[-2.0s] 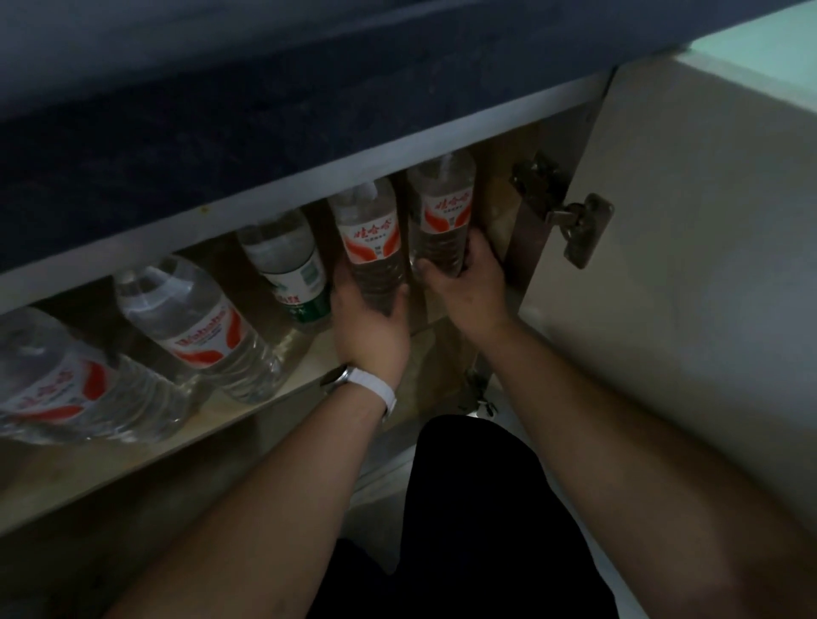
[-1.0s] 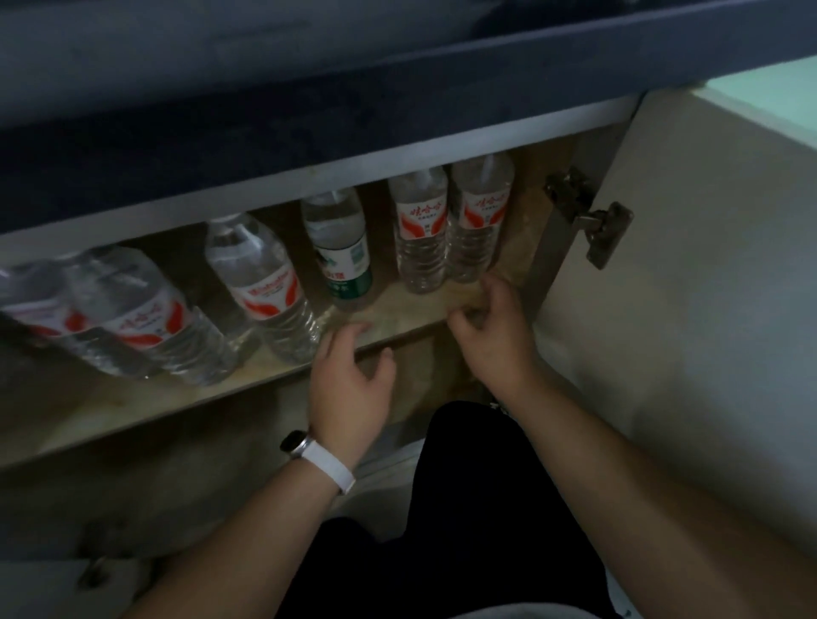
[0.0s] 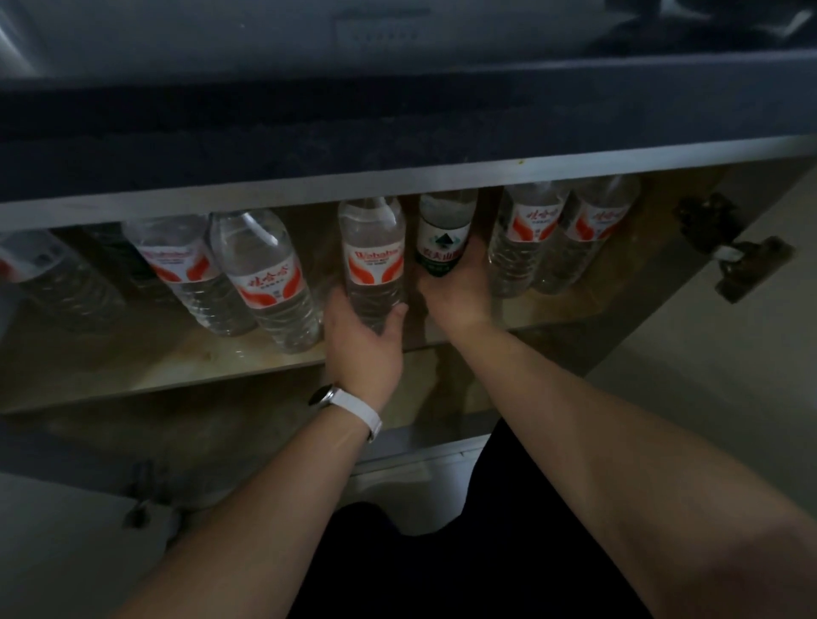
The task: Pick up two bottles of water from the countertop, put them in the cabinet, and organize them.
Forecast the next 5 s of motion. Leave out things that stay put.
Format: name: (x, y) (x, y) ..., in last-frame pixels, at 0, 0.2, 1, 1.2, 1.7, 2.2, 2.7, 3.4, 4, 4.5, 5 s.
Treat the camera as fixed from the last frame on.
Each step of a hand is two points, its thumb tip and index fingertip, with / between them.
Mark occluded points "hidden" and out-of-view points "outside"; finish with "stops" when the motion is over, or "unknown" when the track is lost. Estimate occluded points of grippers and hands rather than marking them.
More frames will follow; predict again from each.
red-label water bottle: (373, 259) (377, 255) (387, 242) (387, 245) (389, 239) stops
red-label water bottle: (268, 281) (268, 281) (268, 281) (268, 281) (268, 281) (271, 272) (301, 250) (300, 245) stops
red-label water bottle: (186, 271) (186, 271) (186, 271) (186, 271) (186, 271) (182, 264) (200, 260) (213, 257) stops
dark-green-label water bottle: (125, 259) (125, 259) (125, 259) (125, 259) (125, 259) (125, 259) (125, 259) (125, 259) (125, 259) (127, 249) (136, 235)
red-label water bottle: (51, 273) (51, 273) (51, 273) (51, 273) (51, 273) (51, 273) (51, 273) (51, 273) (51, 273) (35, 258) (44, 251)
left hand: (403, 303)/(364, 286) (403, 294)/(362, 278) (411, 281)/(367, 253) (408, 294)/(371, 260) (240, 359)/(209, 344) (226, 295)/(183, 267) (243, 288)/(180, 260) (256, 292)/(197, 259) (114, 345)/(67, 324) (60, 292)/(21, 282) (74, 278)/(42, 263)
right hand: (416, 267)/(456, 236) (424, 260)/(455, 233) (424, 272)/(459, 238) (429, 281)/(465, 246) (364, 336)/(377, 301) (258, 326)/(294, 278) (280, 289)/(321, 252) (275, 291)/(319, 244) (182, 371)/(193, 302) (118, 308)/(179, 248) (121, 283)/(161, 240)

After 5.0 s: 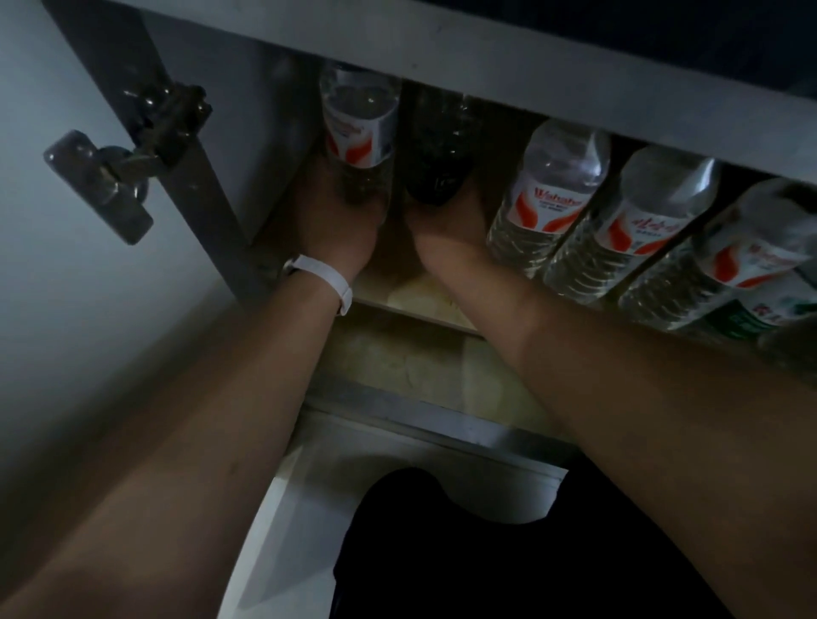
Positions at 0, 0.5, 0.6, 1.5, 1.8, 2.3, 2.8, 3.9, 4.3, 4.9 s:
dark-green-label water bottle: (442, 153) (415, 167) (420, 169) (449, 176) (449, 177) (446, 190) (446, 190) hidden hidden hidden
red-label water bottle: (359, 138) (344, 145) (343, 145) (360, 151) (361, 153) (362, 165) (362, 165) hidden hidden hidden
pale green cabinet door: (83, 294) (83, 294) (83, 294) (83, 294) (83, 294) (83, 294) (83, 294) (83, 294) (117, 437) (236, 430)
left hand: (384, 177)/(353, 149) (374, 196)/(342, 166) (375, 194)/(338, 163) (388, 208)/(339, 184) (390, 209)/(345, 186) (392, 292)/(361, 239) (503, 389)/(477, 321) unknown
right hand: (403, 195)/(447, 164) (379, 223)/(437, 190) (375, 223)/(434, 190) (398, 234)/(454, 205) (401, 240)/(452, 207) (431, 288)/(448, 250) (568, 381)/(563, 310) unknown

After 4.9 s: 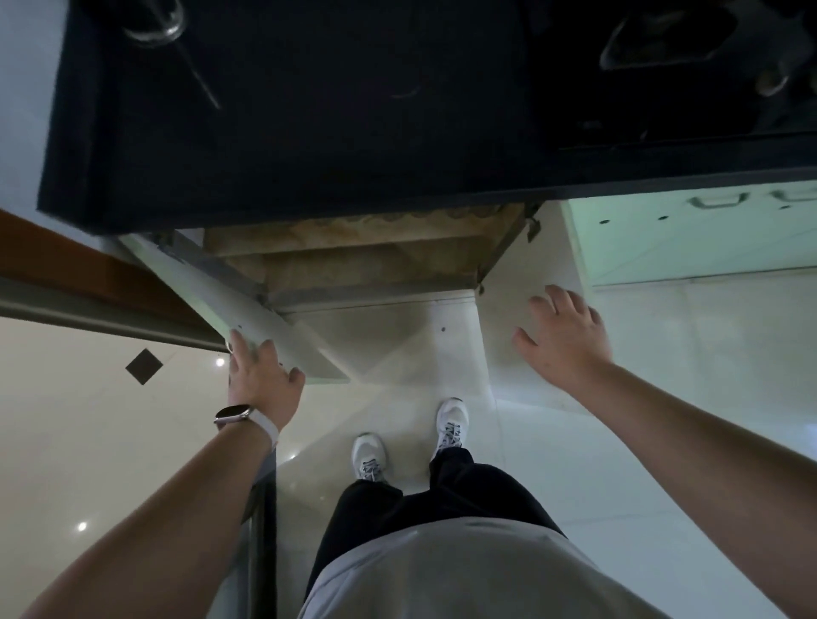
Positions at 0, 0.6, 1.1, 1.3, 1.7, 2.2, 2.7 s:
pale green cabinet door: (536, 306) (545, 307) (502, 305) (473, 287) (436, 270) (405, 237) (410, 224)
pale green cabinet door: (236, 319) (241, 312) (239, 297) (248, 300) (261, 295) (267, 277) (265, 272)
left hand: (293, 370)/(270, 350) (318, 347)/(307, 326) (322, 298)/(305, 278) (318, 293)/(293, 256) (314, 288)/(310, 224) (318, 232)/(318, 177) (320, 212)/(323, 171)
right hand: (518, 328)/(534, 300) (557, 343)/(570, 313) (498, 328)/(504, 301) (453, 313)/(457, 283) (414, 279)/(430, 226) (398, 231)/(403, 171) (392, 217)/(402, 169)

